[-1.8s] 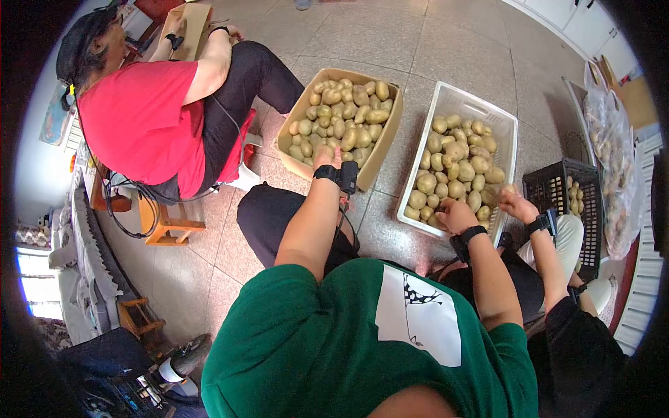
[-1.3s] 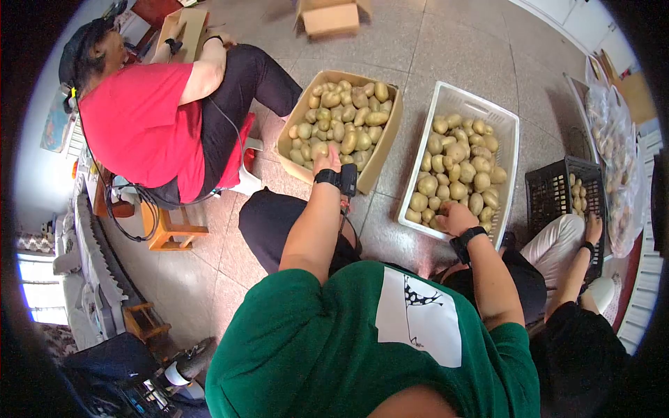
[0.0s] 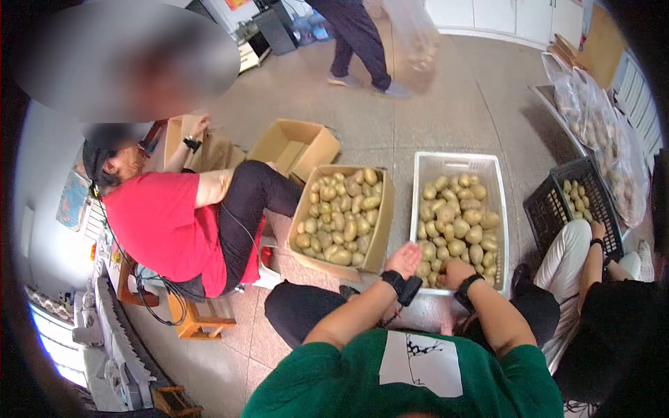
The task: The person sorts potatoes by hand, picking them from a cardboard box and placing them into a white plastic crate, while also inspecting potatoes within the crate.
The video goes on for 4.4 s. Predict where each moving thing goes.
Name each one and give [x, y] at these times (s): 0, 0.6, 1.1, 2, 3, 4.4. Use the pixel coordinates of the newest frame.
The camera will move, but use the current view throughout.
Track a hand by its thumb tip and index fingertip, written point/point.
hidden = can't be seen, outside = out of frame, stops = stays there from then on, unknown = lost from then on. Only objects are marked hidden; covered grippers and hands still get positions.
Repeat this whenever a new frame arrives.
left hand: [407, 244]/[412, 243] [412, 249]/[418, 246] [414, 250]/[419, 247] [414, 251]/[419, 247] [401, 240]/[401, 239] [324, 240]/[329, 238]
right hand: [442, 278]/[447, 272] [449, 274]/[453, 248] [445, 289]/[457, 253] [436, 286]/[443, 283] [432, 266]/[438, 260] [427, 272]/[431, 267]

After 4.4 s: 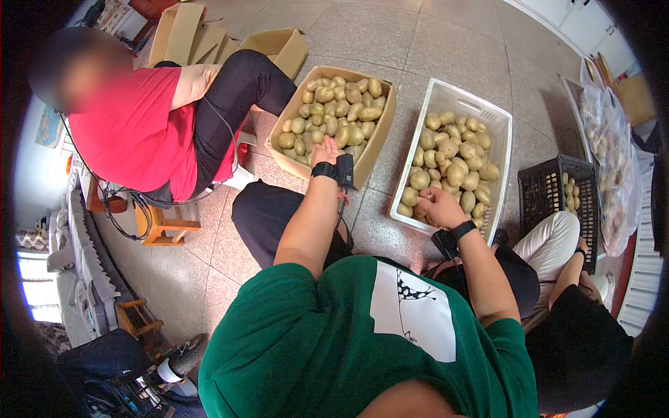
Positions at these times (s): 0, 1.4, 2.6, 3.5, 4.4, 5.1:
small yellow potato: hidden hidden hidden hidden [354, 157] [319, 144]
left hand: [311, 142]/[316, 141] [327, 143]/[334, 147] [399, 166]/[407, 166] [405, 176]/[413, 177] [353, 142]/[359, 149] [329, 140]/[323, 139]
right hand: [421, 201]/[424, 198] [424, 189]/[423, 184] [435, 188]/[438, 182] [443, 194]/[450, 180] [434, 188]/[436, 182] [430, 194]/[436, 193]

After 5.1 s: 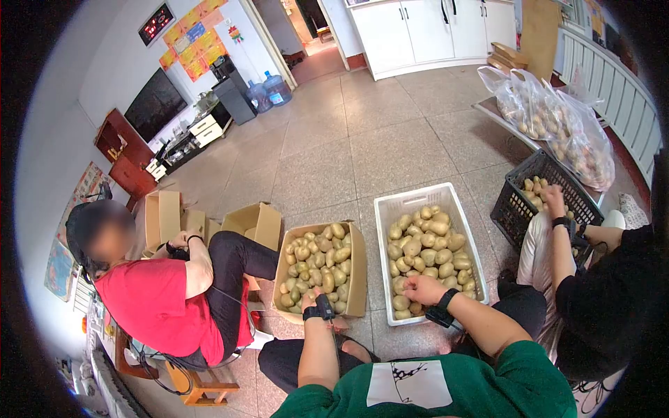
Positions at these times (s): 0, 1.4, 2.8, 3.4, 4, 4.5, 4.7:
small yellow potato: hidden hidden [428, 276] [385, 296] [340, 295] hidden hidden
left hand: [317, 288]/[313, 289] [386, 289]/[391, 285] [387, 289]/[392, 286] [384, 283]/[388, 285] [331, 290]/[333, 290] [312, 296]/[318, 291] [321, 291]/[328, 287]
right hand: [404, 294]/[410, 290] [441, 276]/[440, 256] [431, 284]/[430, 275] [400, 275]/[400, 279] [398, 289]/[403, 288] [403, 291]/[408, 289] [404, 293]/[408, 291]

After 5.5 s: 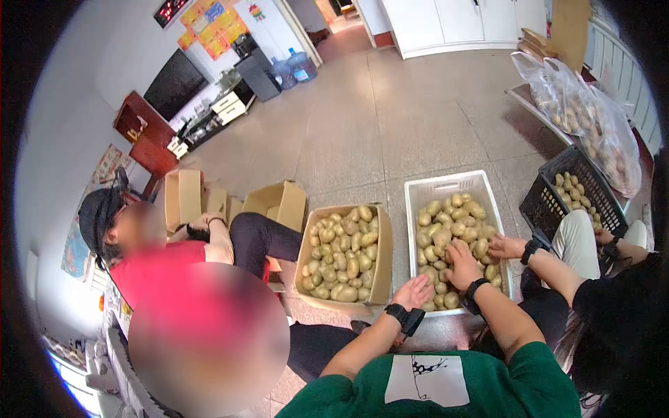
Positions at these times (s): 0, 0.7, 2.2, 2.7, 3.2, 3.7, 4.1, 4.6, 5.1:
small yellow potato: hidden [446, 276] [358, 278] hidden hidden hidden hidden hidden hidden
oblong yellow potato: hidden hidden hidden hidden hidden [458, 261] [459, 261] [447, 261] [391, 280]
left hand: [415, 277]/[423, 274] [416, 280]/[424, 277] [347, 271]/[354, 270] [332, 273]/[333, 269] [375, 270]/[379, 267] [407, 276]/[414, 271] [407, 276]/[413, 272] [408, 275]/[414, 273] [384, 270]/[391, 270]
right hand: [450, 270]/[451, 245] [450, 287]/[447, 267] [426, 292]/[427, 287] [426, 294]/[429, 289] [436, 276]/[437, 266] [460, 273]/[461, 252] [463, 273]/[464, 251] [445, 272]/[452, 259] [430, 283]/[432, 277]

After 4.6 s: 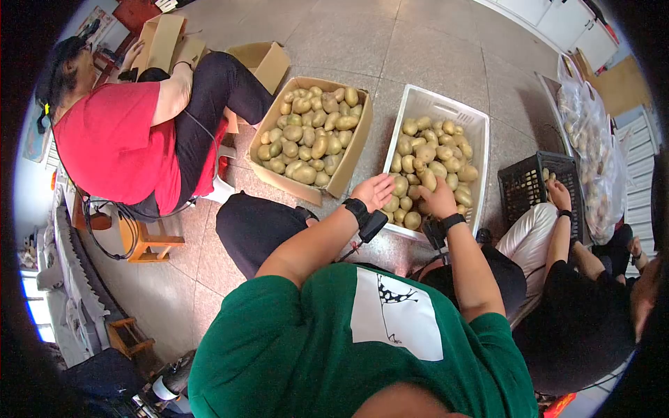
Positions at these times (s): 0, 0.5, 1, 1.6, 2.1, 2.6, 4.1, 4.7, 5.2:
oblong yellow potato: [428, 179] [363, 173] [311, 131] hidden hidden hidden hidden hidden hidden
left hand: [382, 176]/[386, 176] [360, 159]/[366, 162] [305, 130]/[313, 129] [368, 169]/[370, 169] [385, 186]/[388, 184] [384, 185]/[388, 184] [340, 152]/[344, 151] [388, 176]/[392, 176] [410, 148]/[411, 145]
right hand: [423, 189]/[433, 179] [406, 193]/[409, 187] [405, 199]/[410, 196] [408, 207]/[410, 199] [428, 209]/[435, 199] [438, 215]/[440, 213] [411, 201]/[415, 194] [416, 207]/[420, 201] [461, 204]/[464, 197]

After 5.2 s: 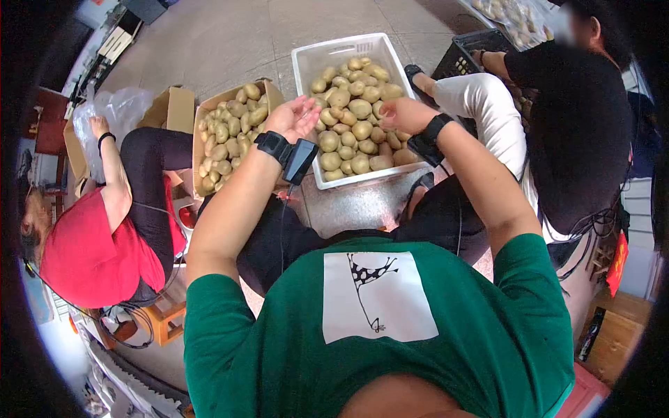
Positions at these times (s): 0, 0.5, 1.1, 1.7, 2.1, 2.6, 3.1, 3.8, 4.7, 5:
oval yellow potato: hidden hidden hidden [375, 123] [344, 116] [299, 146] [249, 170] hidden hidden hidden
left hand: [303, 101]/[306, 98] [302, 104]/[306, 101] [302, 117]/[307, 118] [305, 116]/[311, 117] [310, 122]/[320, 124] [303, 129]/[303, 129] [244, 161]/[246, 163] [229, 163]/[231, 161] [288, 133]/[292, 131] [288, 136]/[293, 135]
right hand: [384, 123]/[386, 115] [389, 113]/[393, 103] [389, 127]/[391, 111] [379, 129]/[378, 122] [344, 121]/[346, 114] [335, 147]/[330, 140] [343, 152]/[342, 145] [350, 153]/[350, 147] [372, 167]/[370, 156] [375, 166]/[374, 155]

